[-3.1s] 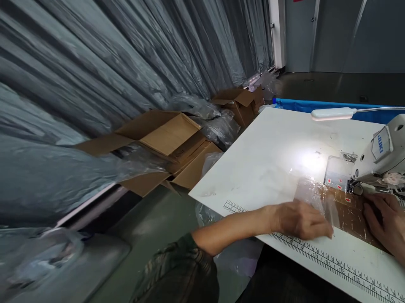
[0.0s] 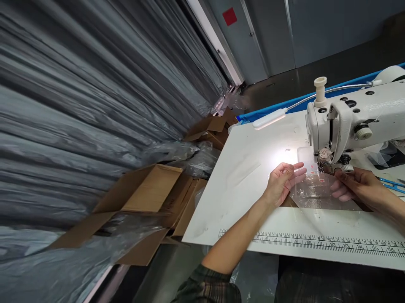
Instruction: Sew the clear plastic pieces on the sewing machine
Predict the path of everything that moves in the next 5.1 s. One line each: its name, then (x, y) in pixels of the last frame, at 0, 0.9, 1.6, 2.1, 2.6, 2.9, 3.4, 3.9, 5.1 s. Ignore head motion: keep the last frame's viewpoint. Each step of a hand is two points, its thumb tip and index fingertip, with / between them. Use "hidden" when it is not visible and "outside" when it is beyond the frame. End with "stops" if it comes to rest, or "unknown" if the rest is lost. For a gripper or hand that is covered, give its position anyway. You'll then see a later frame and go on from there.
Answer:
clear plastic piece: (316, 189) (316, 192) (319, 184) (308, 190) (308, 184) (310, 186) (311, 186) (312, 185) (315, 184)
left hand: (296, 164)/(292, 171) (297, 166)/(292, 173) (298, 177)/(295, 170) (303, 176)/(305, 184) (301, 184)/(298, 171) (314, 218)/(313, 210) (314, 221)/(316, 217) (313, 211)/(313, 213) (317, 188)/(319, 182)
right hand: (328, 173)/(335, 180) (331, 187)/(336, 192) (334, 173)/(347, 177) (307, 194)/(314, 191) (327, 188)/(317, 183) (326, 183)/(316, 176) (331, 183)/(318, 177) (331, 186)/(318, 180) (335, 194)/(321, 194)

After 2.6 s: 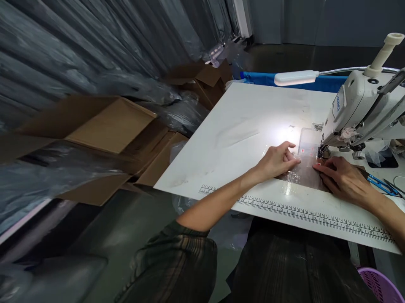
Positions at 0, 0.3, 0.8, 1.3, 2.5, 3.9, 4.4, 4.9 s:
left hand: (301, 163)/(300, 151) (307, 195)/(308, 188) (305, 198)/(308, 194) (305, 190)/(303, 192) (312, 171)/(313, 167) (315, 165)/(319, 155) (318, 165)/(315, 159) (313, 171)/(315, 163)
right hand: (322, 174)/(312, 167) (322, 169)/(312, 161) (326, 170)/(315, 162) (326, 172)/(314, 165) (326, 180)/(313, 178) (326, 174)/(313, 168) stops

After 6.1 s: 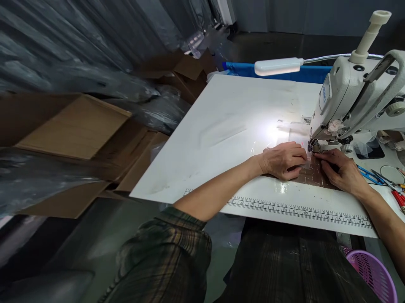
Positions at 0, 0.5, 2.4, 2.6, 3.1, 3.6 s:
clear plastic piece: (299, 147) (299, 148) (293, 135) (293, 136) (294, 129) (286, 105)
left hand: (298, 165)/(302, 167) (297, 169)/(302, 171) (303, 163)/(303, 149) (305, 162)/(304, 148) (300, 145)/(305, 139) (300, 100)/(298, 99)
right hand: (322, 162)/(311, 156) (318, 167)/(305, 161) (328, 145)/(326, 157) (323, 152)/(322, 152) (326, 157)/(322, 156) (324, 159)/(318, 155)

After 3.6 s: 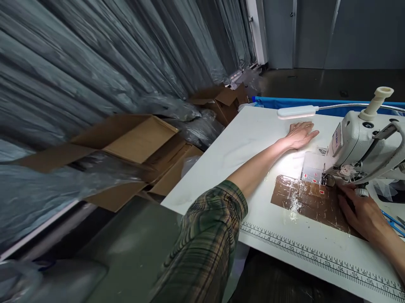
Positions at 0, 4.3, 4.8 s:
clear plastic piece: (244, 154) (295, 230) (279, 218)
left hand: (316, 131)/(314, 129) (285, 238)/(281, 196) (265, 173)/(268, 152)
right hand: (340, 194)/(334, 187) (343, 262)/(339, 208) (277, 233)/(285, 212)

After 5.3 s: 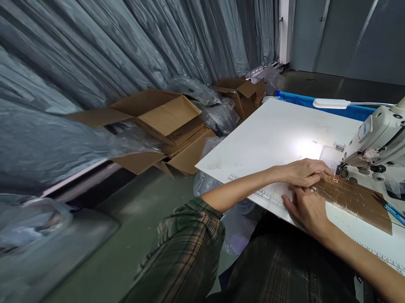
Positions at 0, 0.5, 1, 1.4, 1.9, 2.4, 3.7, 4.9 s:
clear plastic piece: (310, 187) (325, 185) (331, 189) (332, 191) (330, 185) (332, 182) (341, 191) (319, 178)
left hand: (320, 174)/(332, 179) (315, 168)/(318, 172) (323, 177)/(316, 176) (333, 181)/(327, 179) (328, 161)/(321, 164) (326, 153)/(317, 157) (325, 198)/(327, 191) (312, 174)/(311, 159)
right hand: (288, 195)/(291, 195) (338, 189)/(331, 181) (327, 181)/(333, 182) (342, 212)/(335, 209) (344, 173)/(343, 181) (347, 172)/(348, 179) (346, 189)/(352, 191) (340, 185)/(329, 176)

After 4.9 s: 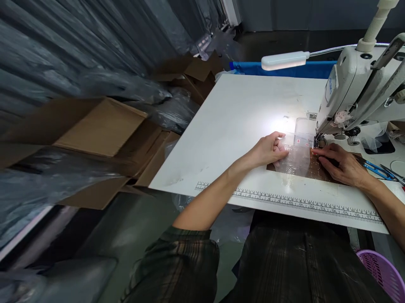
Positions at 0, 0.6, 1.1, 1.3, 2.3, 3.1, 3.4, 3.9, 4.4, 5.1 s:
clear plastic piece: (297, 157) (299, 157) (298, 156) (298, 156) (306, 151) (304, 154) (305, 153) (305, 152) (305, 151) (304, 147)
left hand: (289, 155)/(286, 137) (291, 155)/(288, 137) (289, 154)/(288, 137) (288, 154)/(289, 137) (310, 154)/(311, 143) (308, 152)/(313, 142) (309, 152)/(313, 142) (311, 153)/(306, 158) (307, 162)/(307, 156) (308, 165)/(304, 166)
right hand: (320, 158)/(308, 151) (318, 160)/(307, 154) (325, 158)/(312, 153) (322, 165)/(308, 164) (322, 162)/(309, 159) (321, 162)/(309, 158) (322, 161)/(309, 158) (324, 161)/(310, 160) (323, 161)/(310, 157) (321, 160)/(310, 153)

